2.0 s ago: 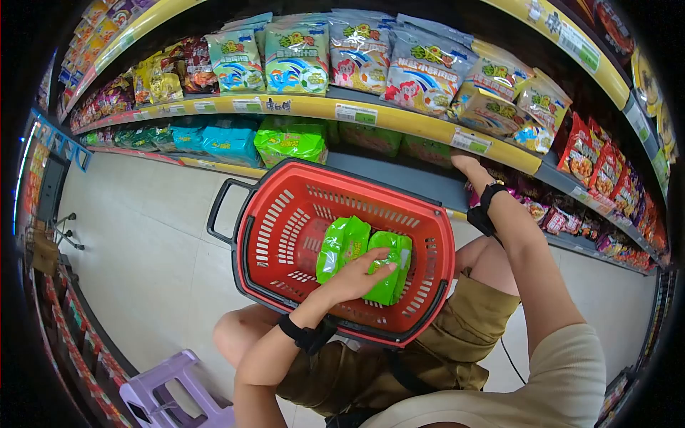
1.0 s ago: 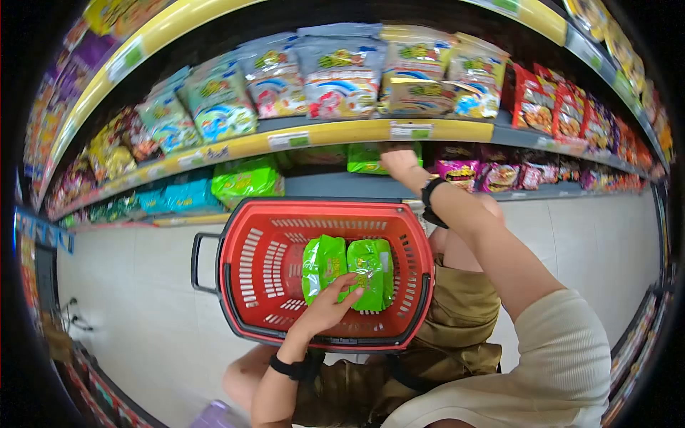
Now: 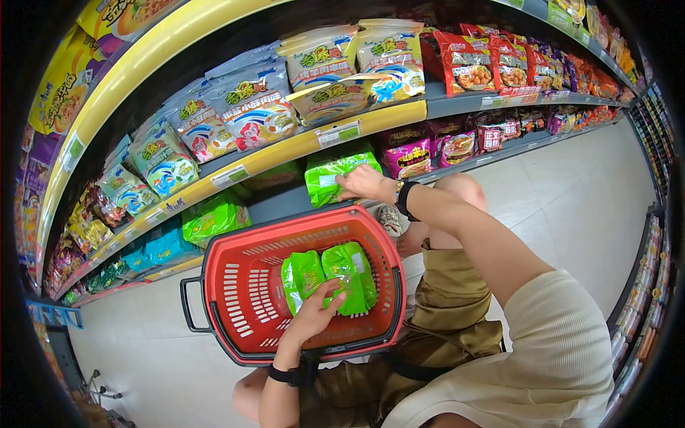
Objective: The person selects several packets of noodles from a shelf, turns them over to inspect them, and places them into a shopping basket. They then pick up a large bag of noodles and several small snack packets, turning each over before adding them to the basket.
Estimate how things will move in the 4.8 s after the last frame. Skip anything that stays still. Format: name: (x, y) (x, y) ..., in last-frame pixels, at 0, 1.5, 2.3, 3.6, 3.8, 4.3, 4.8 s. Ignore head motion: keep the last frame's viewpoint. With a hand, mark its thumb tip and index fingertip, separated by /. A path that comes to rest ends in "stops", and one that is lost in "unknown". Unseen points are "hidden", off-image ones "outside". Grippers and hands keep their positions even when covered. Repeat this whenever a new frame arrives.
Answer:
large bright green noodle multipack: (338, 175) (388, 288) (294, 249) (300, 254) (296, 260) (268, 262) (236, 295)
left hand: (343, 296)/(338, 280) (315, 266)/(352, 261) (224, 331)/(222, 278) (267, 327)/(246, 287) (267, 324)/(250, 286) (231, 314)/(212, 310) (235, 312)/(209, 298)
right hand: (341, 196)/(345, 181) (393, 291)/(392, 252) (308, 163)/(282, 161) (300, 178)/(275, 187) (297, 202)/(274, 203) (262, 224)/(249, 219) (253, 285)/(249, 282)

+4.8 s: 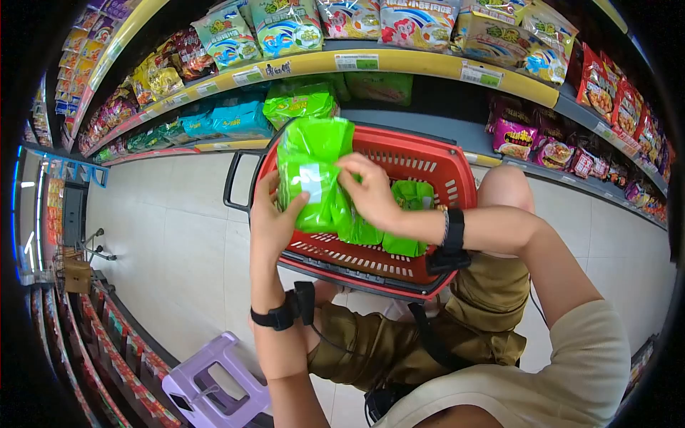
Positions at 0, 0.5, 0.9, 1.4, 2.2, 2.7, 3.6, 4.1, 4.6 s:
large bright green noodle multipack: (316, 177) (320, 182) (320, 178) (318, 171) (336, 177) (338, 179) (439, 208) stops
left hand: (302, 196)/(277, 171) (326, 209)/(308, 182) (343, 207)/(306, 168) (311, 201)/(295, 162) (337, 208)/(318, 177) (346, 215)/(325, 186) (382, 220)/(373, 188) (413, 255)/(410, 223) (437, 284)/(432, 255)
right hand: (341, 173)/(336, 169) (339, 204)/(332, 197) (360, 213)/(359, 195) (371, 208)/(363, 207) (386, 209)/(385, 208) (415, 171)/(407, 160) (438, 290)/(429, 259) (441, 299)/(436, 267) (459, 310)/(453, 278)

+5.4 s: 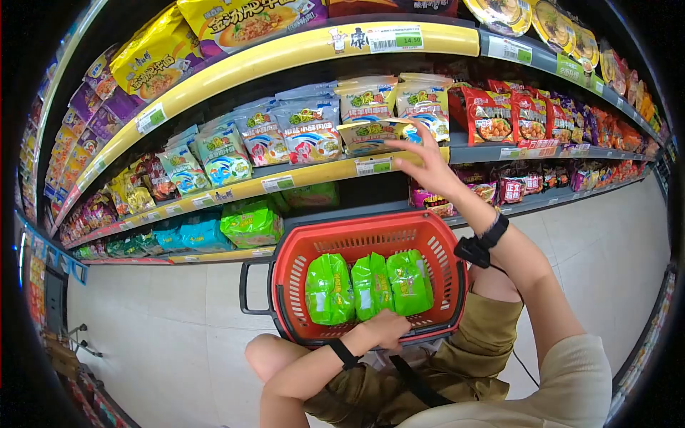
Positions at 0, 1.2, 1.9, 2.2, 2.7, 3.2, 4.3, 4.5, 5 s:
yellow snack packet with blue pony: (377, 137) (352, 208) (348, 202) (320, 245) (307, 249) (311, 249) (335, 222) (344, 213) (341, 229)
left hand: (397, 349)/(397, 334) (350, 218)/(348, 212) (340, 209)/(342, 206) (307, 211)/(327, 210) (317, 221)/(331, 229) (325, 216)/(331, 229) (310, 221)/(328, 218) (311, 214)/(326, 211) (301, 211)/(312, 208)
right hand: (399, 163)/(392, 143) (417, 169)/(417, 154) (379, 218)/(377, 212) (369, 273)/(363, 234) (368, 263)/(369, 275) (368, 266)/(370, 277) (370, 236)/(367, 217) (370, 231)/(365, 224) (370, 233)/(361, 228)

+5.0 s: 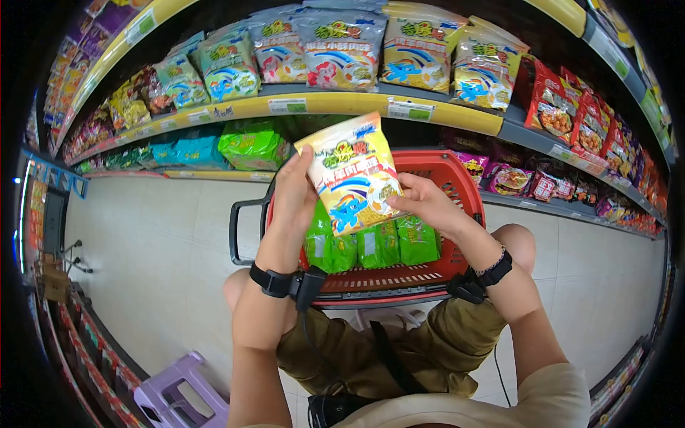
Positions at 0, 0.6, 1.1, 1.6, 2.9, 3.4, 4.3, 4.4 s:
yellow snack packet with blue pony: (352, 174) (389, 233) stops
yellow snack packet with blue pony: (418, 51) (418, 51) (418, 51) (425, 49) (332, 145) (342, 156) (389, 234) (389, 234)
left hand: (307, 147)/(322, 146) (360, 178)/(349, 171) (380, 187)/(380, 178) (381, 186)/(382, 179) (310, 138)/(316, 135) (316, 143)/(326, 144) (470, 95)/(450, 78) (478, 97)/(459, 75)
right hand: (387, 195)/(377, 184) (436, 124)/(446, 100) (422, 106)/(439, 72) (431, 103)/(453, 74) (394, 181)/(386, 193) (398, 195)/(397, 209) (501, 102)/(519, 93) (510, 105)/(523, 96)

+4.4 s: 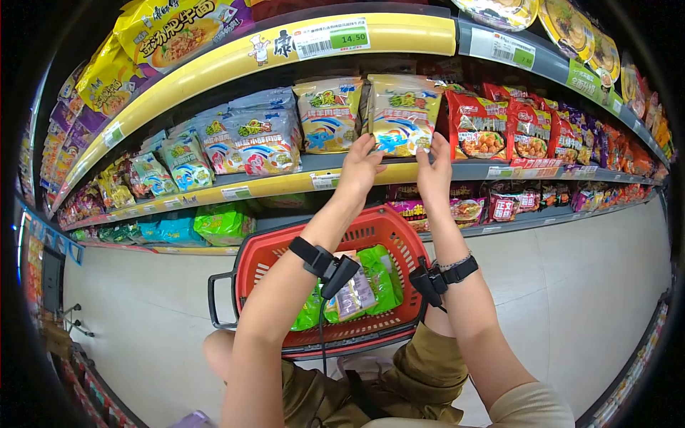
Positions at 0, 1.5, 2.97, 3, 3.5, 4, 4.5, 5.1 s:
yellow snack packet with blue pony: (404, 120) (307, 270) (286, 226) (286, 225) (289, 236) (292, 242) (293, 260) (284, 277)
left hand: (382, 154)/(367, 136) (294, 256)/(315, 259) (274, 247)/(279, 235) (274, 247)/(279, 235) (278, 248)/(284, 243) (286, 253)/(290, 247) (294, 281)/(287, 265) (283, 302)/(275, 283)
right hand: (420, 148)/(436, 133) (316, 242)/(315, 240) (320, 236)/(332, 251) (320, 235)/(331, 252) (315, 245)/(324, 264) (318, 243)/(324, 260) (327, 271)/(346, 281) (187, 153)/(181, 138)

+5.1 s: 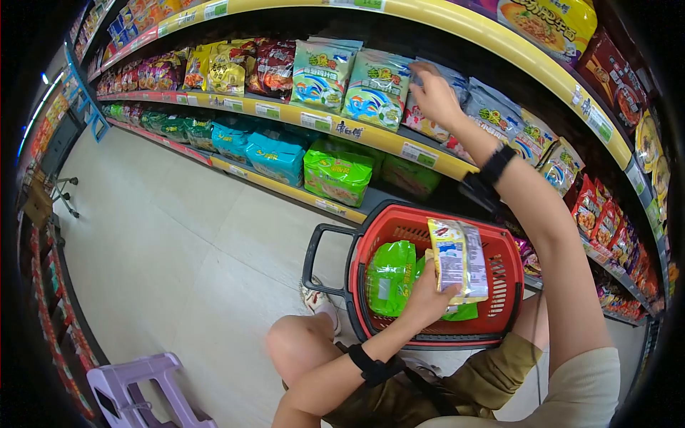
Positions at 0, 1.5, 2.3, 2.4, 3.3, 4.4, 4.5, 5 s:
yellow snack packet with blue pony: (458, 260) (466, 284) (468, 274) (468, 274) (472, 268) (488, 238) (486, 231) (487, 232)
pale green snack packet with blue pony: (377, 91) (466, 198) (443, 197) (443, 197) (381, 90) (387, 91) stops
left hand: (458, 285)/(447, 263) (457, 289)/(447, 273) (458, 292)/(453, 278) (459, 291)/(453, 276) (473, 292)/(465, 271) (471, 269)/(470, 241) (472, 263)/(470, 235) (477, 260)/(473, 234)
right hand: (410, 86)/(408, 67) (488, 160)/(464, 143) (441, 147)/(430, 152) (440, 142)/(428, 149) (404, 75)/(409, 73) (518, 229)/(506, 226) (512, 241)/(502, 239) (505, 260)/(501, 261)

